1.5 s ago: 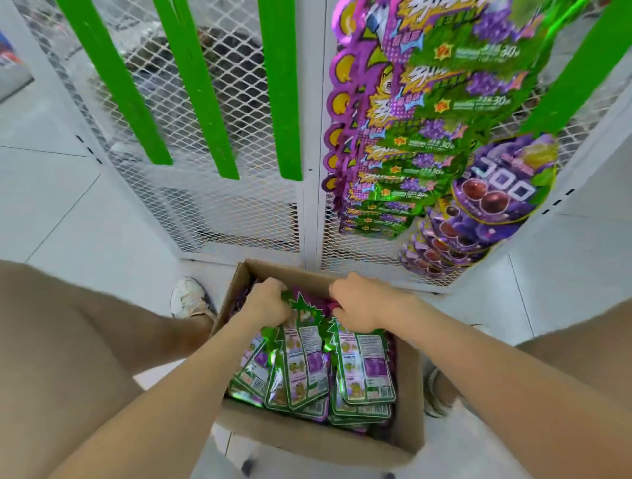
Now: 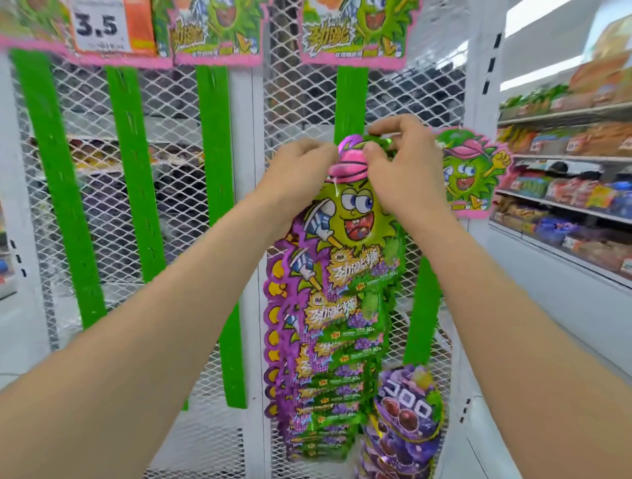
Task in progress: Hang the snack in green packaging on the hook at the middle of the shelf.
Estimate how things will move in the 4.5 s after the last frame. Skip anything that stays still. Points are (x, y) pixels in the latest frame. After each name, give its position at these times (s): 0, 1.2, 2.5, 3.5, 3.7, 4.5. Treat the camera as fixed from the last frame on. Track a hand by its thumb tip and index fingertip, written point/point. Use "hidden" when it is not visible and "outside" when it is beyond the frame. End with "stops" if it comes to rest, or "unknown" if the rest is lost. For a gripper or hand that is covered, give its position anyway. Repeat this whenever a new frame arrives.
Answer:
green cartoon candy packet: (354, 222) (349, 215) (345, 289) stops
green cartoon candy packet: hidden hidden outside outside outside (357, 210)
left hand: (336, 157)/(342, 154) (339, 125)/(344, 160) outside outside (282, 472)/(280, 437) (346, 129)/(341, 128)
right hand: (368, 142)/(370, 128) (372, 137)/(372, 125) outside outside outside/(303, 457) (371, 132)/(381, 152)

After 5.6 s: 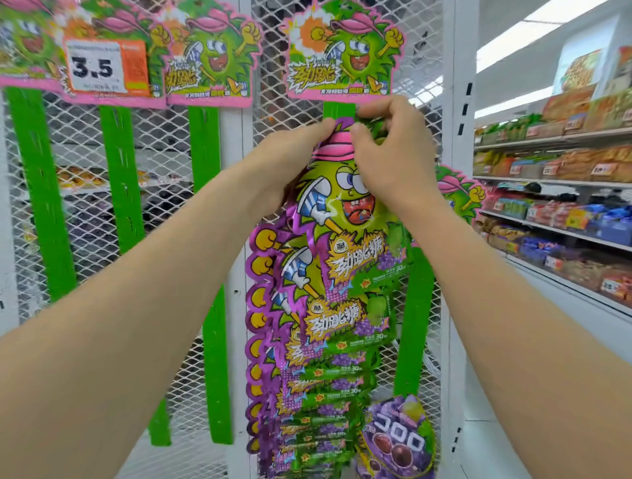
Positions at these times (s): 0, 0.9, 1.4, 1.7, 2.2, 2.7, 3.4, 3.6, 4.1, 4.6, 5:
green cartoon candy packet: (346, 212) (331, 238) (331, 271) stops
green cartoon candy packet: outside outside outside outside outside outside (356, 226) (365, 186) (373, 175) (361, 205) (333, 274)
left hand: (342, 125)/(341, 146) (319, 180)/(312, 160) (290, 466)/(299, 457) outside outside outside (318, 128)/(324, 125) (317, 108)/(318, 122) (354, 94)/(335, 117) (336, 120)/(335, 136) (306, 262)/(307, 247)
right hand: (356, 123)/(360, 112) (340, 175)/(351, 172) outside outside outside outside (367, 147)/(373, 124) (372, 115)/(373, 90) (372, 94)/(366, 68) (356, 123)/(357, 108) (329, 287)/(322, 274)

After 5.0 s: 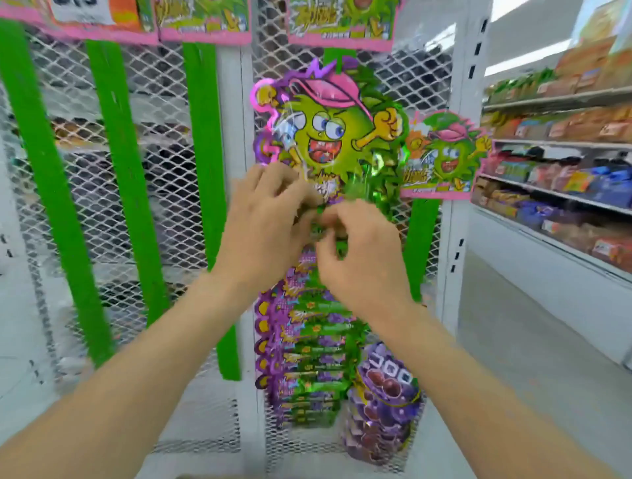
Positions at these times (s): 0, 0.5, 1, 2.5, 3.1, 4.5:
purple grape gummy pouch: hidden hidden hidden (414, 348) (406, 355) (404, 367)
left hand: (308, 212)/(310, 197) outside outside (400, 331)/(411, 320) (405, 316)/(411, 326) (403, 314)/(409, 324)
right hand: (331, 235)/(324, 223) outside outside (429, 324)/(424, 329) (427, 320)/(438, 344) (420, 331)/(431, 354)

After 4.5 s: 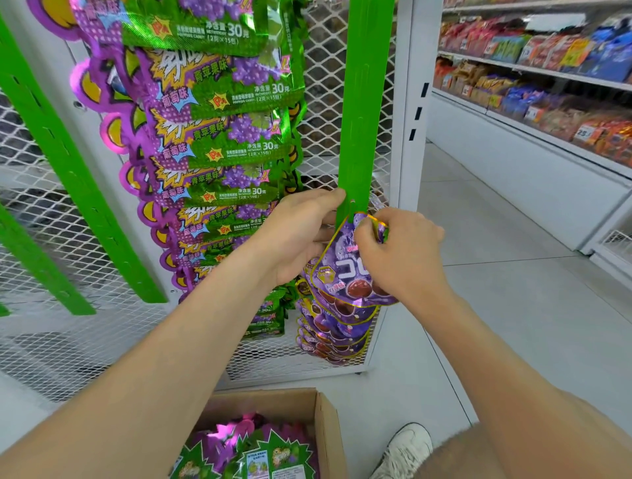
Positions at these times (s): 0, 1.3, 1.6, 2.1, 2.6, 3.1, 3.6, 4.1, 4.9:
purple grape gummy pouch: (351, 263) (354, 277) stops
purple grape gummy pouch: hidden hidden hidden (250, 381) (332, 259) (366, 213) (357, 213) (365, 233) (363, 221)
left hand: (345, 196)/(352, 208) outside/(129, 462) (148, 456)/(145, 457) (198, 390)/(197, 394) (282, 309)/(283, 270) (347, 193)/(356, 164) (354, 149)/(373, 160) (351, 151)/(367, 166) (360, 169)/(371, 167)
right hand: (367, 216)/(381, 243) (228, 451)/(235, 449) (235, 443)/(241, 446) (258, 389)/(278, 385) (354, 233)/(343, 232) (380, 170)/(380, 163) (381, 148)/(380, 146) (389, 182)/(386, 177) (382, 167)/(381, 161)

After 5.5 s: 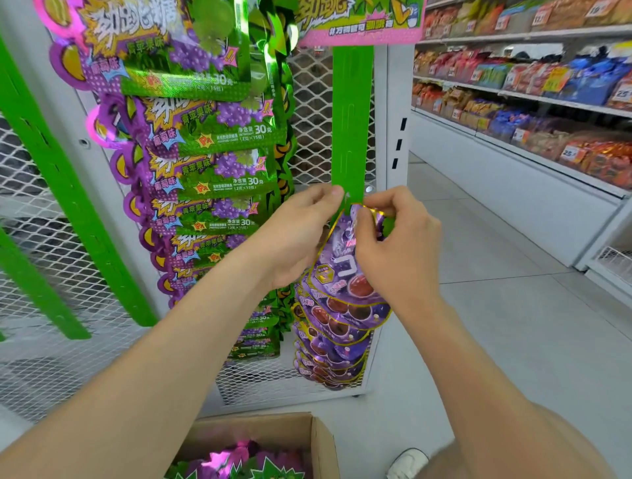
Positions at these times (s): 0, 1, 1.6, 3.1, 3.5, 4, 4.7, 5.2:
purple grape gummy pouch: (348, 257) (340, 245) stops
green cartoon candy packet: hidden hidden hidden outside (42, 402) outside outside (11, 457)
left hand: (340, 194)/(349, 195) outside (179, 451)/(183, 450) (119, 299)/(96, 282) (141, 299)/(116, 311) (115, 338)/(128, 341) (130, 337)/(139, 358) (127, 347)/(105, 374)
right hand: (361, 207)/(365, 205) outside outside/(224, 464) (140, 331)/(157, 333) (143, 335)/(168, 331) (134, 357)/(153, 378) (129, 355)/(157, 384) (148, 368)/(174, 370)

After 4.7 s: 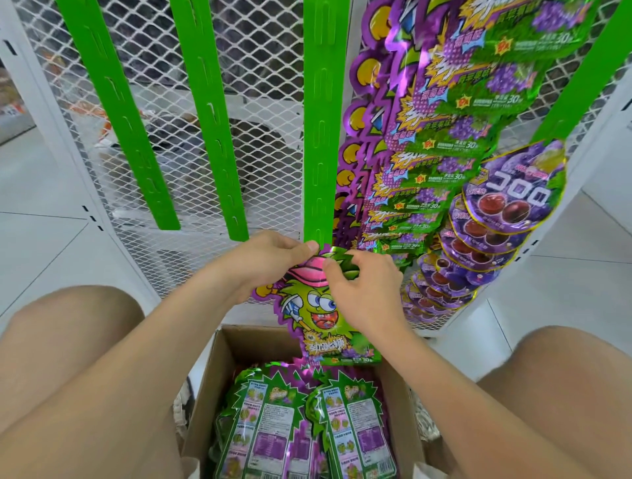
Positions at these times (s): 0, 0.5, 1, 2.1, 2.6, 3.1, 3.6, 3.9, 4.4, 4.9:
green cartoon candy packet: (321, 308) (324, 308) (288, 264) (288, 264) (288, 264) (288, 264) (288, 264) (288, 264) hidden hidden
green cartoon candy packet: hidden hidden hidden (311, 331) (315, 284) (315, 252) (315, 275) (317, 281) (314, 268) (297, 250)
left hand: (323, 241)/(316, 262) (310, 250)/(295, 270) (311, 348)/(312, 346) (281, 280)/(278, 283) (295, 244)/(308, 241) (295, 216)/(314, 202) (307, 216)/(298, 209) (318, 220)/(306, 224) (292, 247)/(293, 209) (306, 349)/(303, 350)
right hand: (326, 256)/(342, 285) (326, 271)/(337, 278) (345, 377)/(353, 375) (323, 331)/(328, 322) (331, 246)/(336, 243) (341, 231)/(329, 212) (317, 222)/(328, 237) (314, 229)/(332, 248) (334, 247)/(351, 245) (338, 394)/(346, 387)

